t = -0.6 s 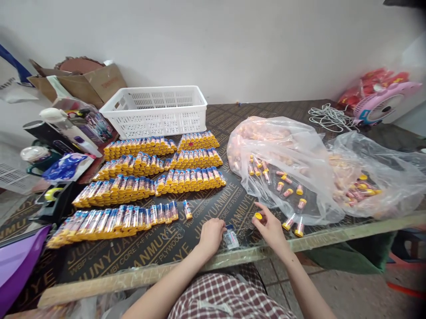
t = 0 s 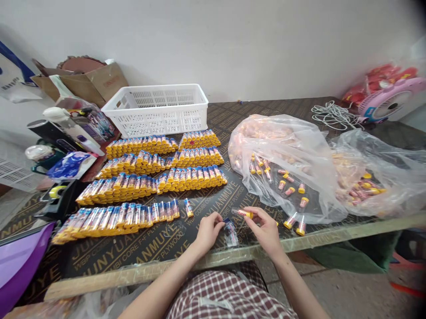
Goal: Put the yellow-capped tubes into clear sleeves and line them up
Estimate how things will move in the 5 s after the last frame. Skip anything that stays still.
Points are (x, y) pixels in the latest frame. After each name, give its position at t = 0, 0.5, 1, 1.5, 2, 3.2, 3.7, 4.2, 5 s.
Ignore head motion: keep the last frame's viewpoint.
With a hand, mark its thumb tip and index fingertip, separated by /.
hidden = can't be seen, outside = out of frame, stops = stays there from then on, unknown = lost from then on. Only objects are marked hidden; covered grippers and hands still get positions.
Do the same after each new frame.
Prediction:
yellow-capped tube: (243, 214) (239, 212) (238, 210) (232, 210) (220, 219) (222, 229) (183, 208) stops
clear sleeve with blue top: (230, 231) (223, 228) (218, 210) (214, 206) (219, 216) (221, 226) (182, 205) stops
yellow-capped tube: hidden (270, 221) (270, 221) (270, 221) (270, 221) (270, 221) (270, 221) (258, 217) (240, 211)
clear sleeve with blue top: hidden hidden (221, 225) (221, 225) (221, 225) (221, 225) (221, 225) (221, 223) (216, 207)
left hand: (224, 224)/(223, 225) (219, 221)/(220, 222) (217, 208)/(214, 208) (208, 201)/(207, 207) (217, 208)/(218, 204) (227, 218)/(225, 222) (188, 200)/(179, 197) (220, 218)/(215, 216) (215, 204)/(211, 207)
right hand: (246, 216)/(243, 211) (246, 217)/(243, 212) (246, 218)/(242, 212) (240, 223)/(236, 214) (232, 228)/(225, 214) (229, 241)/(229, 208) (241, 220)/(244, 200) (263, 213)/(263, 206) (247, 220)/(245, 212)

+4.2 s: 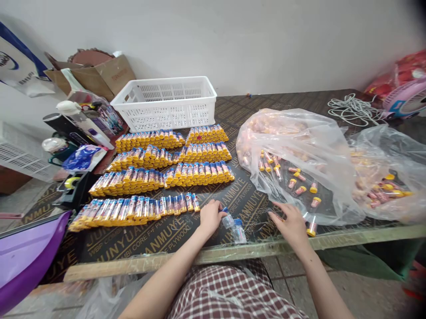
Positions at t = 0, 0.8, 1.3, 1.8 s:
yellow-capped tube: (268, 216) (249, 208) (233, 215) (234, 224)
clear sleeve with blue top: (228, 219) (225, 204) (224, 208) (233, 220)
left hand: (226, 214)/(222, 211) (222, 200)/(218, 202) (217, 196)/(217, 203) (234, 213)/(236, 216)
right hand: (271, 211)/(271, 204) (256, 218)/(254, 210) (243, 226)/(237, 217) (240, 231)/(239, 205)

